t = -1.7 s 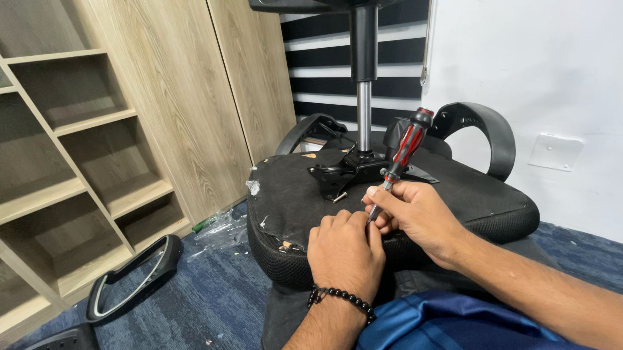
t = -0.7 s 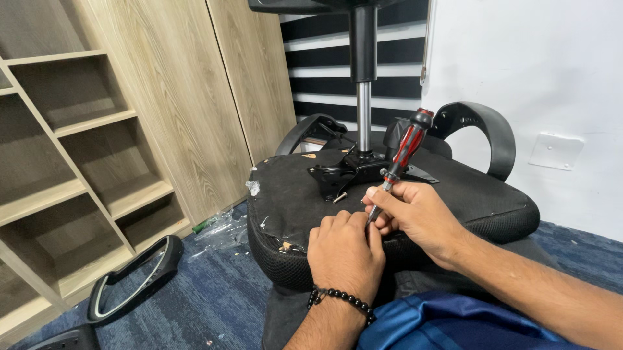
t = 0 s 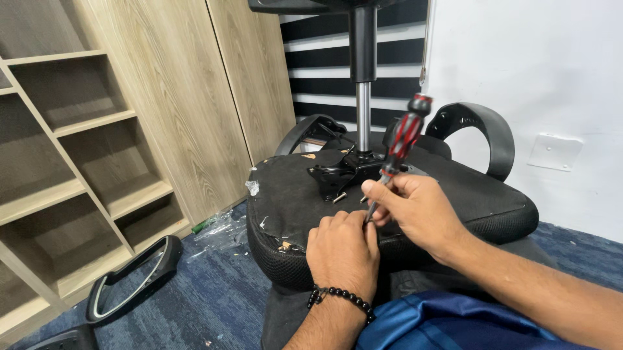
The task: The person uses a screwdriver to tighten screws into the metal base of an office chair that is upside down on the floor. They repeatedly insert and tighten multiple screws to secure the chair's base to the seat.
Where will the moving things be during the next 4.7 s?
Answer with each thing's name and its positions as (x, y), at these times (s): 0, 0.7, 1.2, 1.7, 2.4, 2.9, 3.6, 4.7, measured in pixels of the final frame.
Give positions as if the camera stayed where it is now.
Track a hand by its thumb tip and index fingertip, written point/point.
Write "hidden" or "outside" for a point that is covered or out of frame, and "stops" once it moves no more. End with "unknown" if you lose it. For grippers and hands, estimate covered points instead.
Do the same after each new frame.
red and black screwdriver: (397, 154) (388, 154) (372, 150) (371, 153) (370, 152) (367, 149) (374, 147) (366, 149)
right hand: (370, 186)/(370, 203) (365, 188)/(369, 203) (368, 191)/(355, 199) (360, 194)/(368, 203) (359, 189)/(366, 194) (363, 190)/(351, 183) (366, 190)/(356, 181) (365, 189)/(354, 188)

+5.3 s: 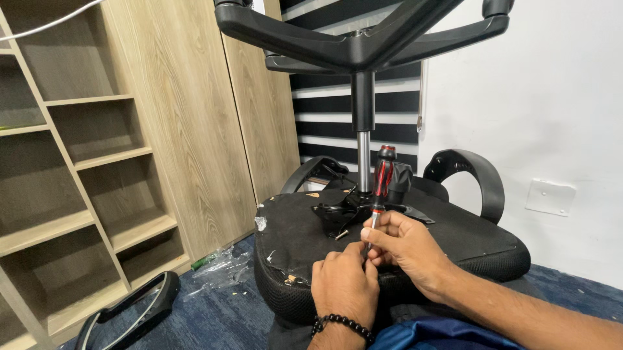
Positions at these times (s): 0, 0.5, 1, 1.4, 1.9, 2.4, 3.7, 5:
red and black screwdriver: (381, 194) (367, 194) (365, 194) (369, 194) (371, 197) (373, 199) (366, 199) (375, 196)
left hand: (372, 258)/(365, 251) (375, 259)/(366, 253) (372, 257)/(364, 261) (375, 259)/(364, 253) (375, 257)/(363, 263) stops

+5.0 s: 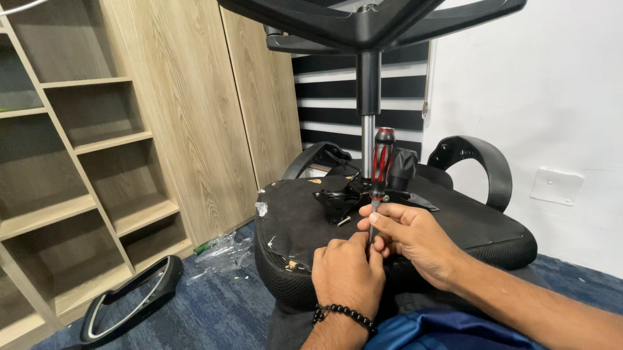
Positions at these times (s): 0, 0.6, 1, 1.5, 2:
red and black screwdriver: (379, 183) (398, 180) (424, 174) (426, 182) (387, 200)
left hand: (378, 244)/(368, 252) (381, 247)/(366, 242) (418, 270)/(403, 257) (405, 256)/(394, 261) (350, 248)/(324, 244)
right hand: (374, 215)/(361, 215) (385, 209)/(376, 207) (408, 204)/(400, 204) (412, 213)/(406, 214) (362, 226)/(356, 227)

